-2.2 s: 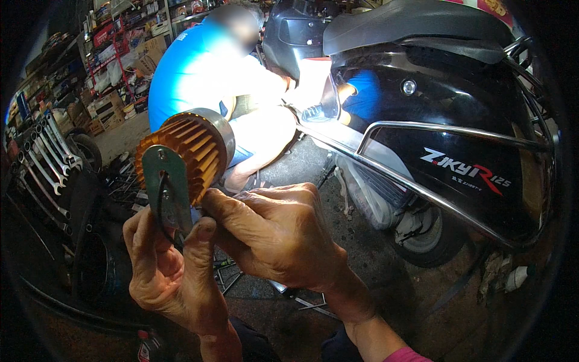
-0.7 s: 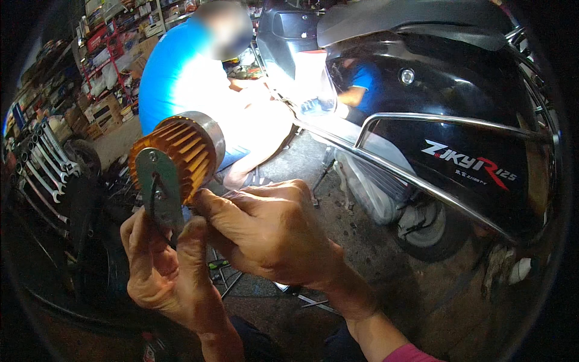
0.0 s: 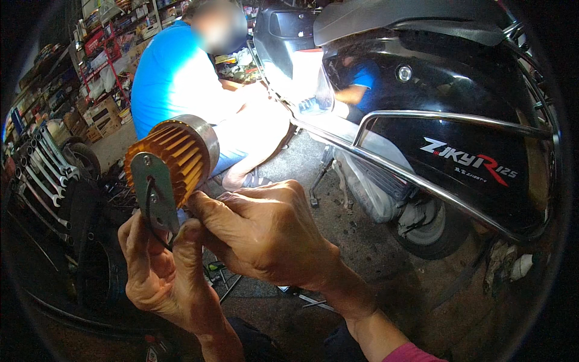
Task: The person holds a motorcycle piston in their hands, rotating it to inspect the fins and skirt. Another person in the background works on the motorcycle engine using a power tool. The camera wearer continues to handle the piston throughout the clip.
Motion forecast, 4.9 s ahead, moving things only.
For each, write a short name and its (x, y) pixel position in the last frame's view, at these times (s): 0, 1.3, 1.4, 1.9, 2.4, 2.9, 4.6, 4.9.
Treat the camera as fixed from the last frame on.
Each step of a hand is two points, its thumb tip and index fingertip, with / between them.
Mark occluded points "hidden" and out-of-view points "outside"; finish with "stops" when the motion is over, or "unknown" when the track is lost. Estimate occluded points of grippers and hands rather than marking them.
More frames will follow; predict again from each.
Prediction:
left hand: (177, 226)/(153, 204) (177, 226)/(151, 205) (182, 225)/(151, 205) (180, 227)/(152, 205) (195, 231)/(148, 205) (195, 228)/(148, 202) (190, 227)/(148, 202) (177, 227)/(151, 202)

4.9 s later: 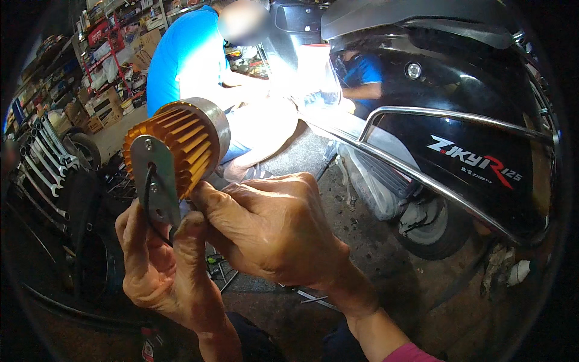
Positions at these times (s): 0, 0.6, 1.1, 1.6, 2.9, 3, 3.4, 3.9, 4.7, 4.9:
left hand: (177, 218)/(150, 192) (180, 216)/(151, 191) (178, 218)/(150, 192) (180, 217)/(150, 191) (193, 214)/(148, 189) (186, 214)/(148, 189) (182, 216)/(150, 189) (191, 215)/(145, 189) (193, 214)/(148, 188) (187, 215)/(148, 189)

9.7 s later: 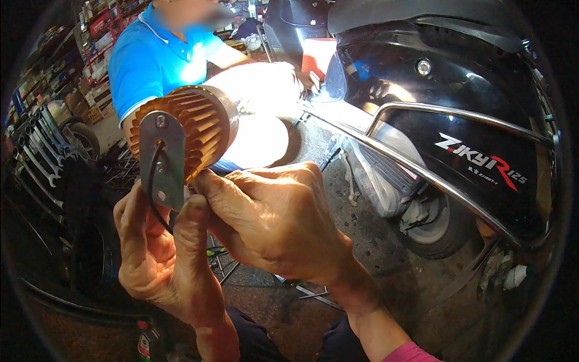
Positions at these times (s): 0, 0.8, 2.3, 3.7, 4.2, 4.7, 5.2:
LED lamp with orange fins and metal bracket: (182, 138) (182, 137) (124, 145) (208, 147) (252, 163) (222, 144) (212, 145)
left hand: (194, 203)/(150, 175) (195, 202)/(149, 174) (128, 212)/(103, 185) (210, 199)/(176, 167) (244, 205)/(221, 171) (215, 187)/(192, 162) (210, 189)/(184, 162)
right hand: (264, 143)/(286, 114) (278, 137)/(299, 110) (384, 98)/(386, 83) (436, 100)/(415, 87) (443, 107)/(425, 85) (428, 99)/(411, 84) (419, 106)/(406, 89)

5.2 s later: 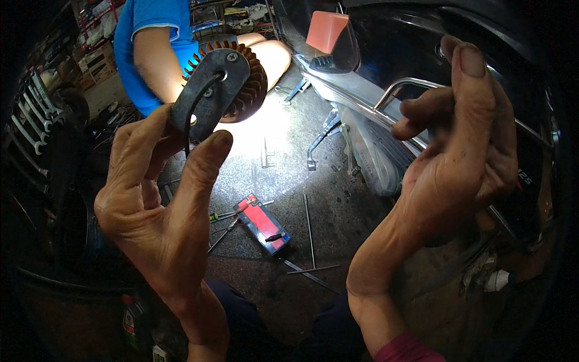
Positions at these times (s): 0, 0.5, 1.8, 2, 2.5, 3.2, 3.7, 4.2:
LED lamp with orange fins and metal bracket: (222, 86) (220, 83) (251, 100) (236, 93) (184, 76) (148, 80) (179, 75) (198, 71)
left hand: (214, 139)/(183, 106) (202, 135)/(180, 104) (239, 150)/(212, 111) (224, 141)/(196, 104) (174, 129)/(150, 101) (144, 128)/(122, 107) (168, 127)/(143, 101) (185, 120)/(162, 96)
right hand: (474, 75)/(451, 60) (476, 82)/(448, 63) (472, 72)/(442, 58) (471, 75)/(444, 58) (471, 69)/(436, 49) (447, 58)/(420, 44) (435, 51)/(412, 44) (221, 139)/(215, 118)

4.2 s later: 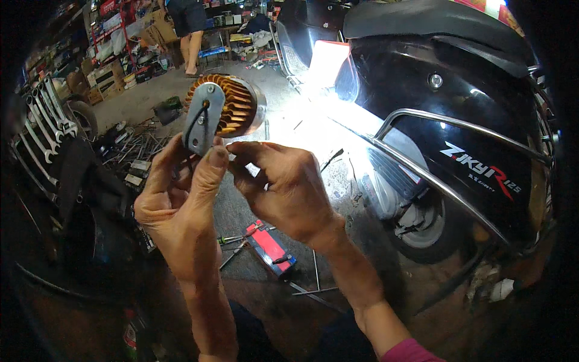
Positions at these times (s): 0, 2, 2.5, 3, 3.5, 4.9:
LED lamp with orange fins and metal bracket: (223, 109) (257, 211) (236, 211) (242, 206) (228, 198) (276, 207)
left hand: (215, 152)/(191, 129) (255, 243)/(242, 226) (239, 249)/(222, 232) (246, 242)/(230, 226) (234, 230)/(221, 218) (271, 241)/(259, 222)
right hand: (240, 169)/(235, 150) (267, 248)/(265, 231) (249, 258)/(248, 235) (261, 253)/(257, 228) (264, 259)/(258, 241) (266, 283)/(266, 281)

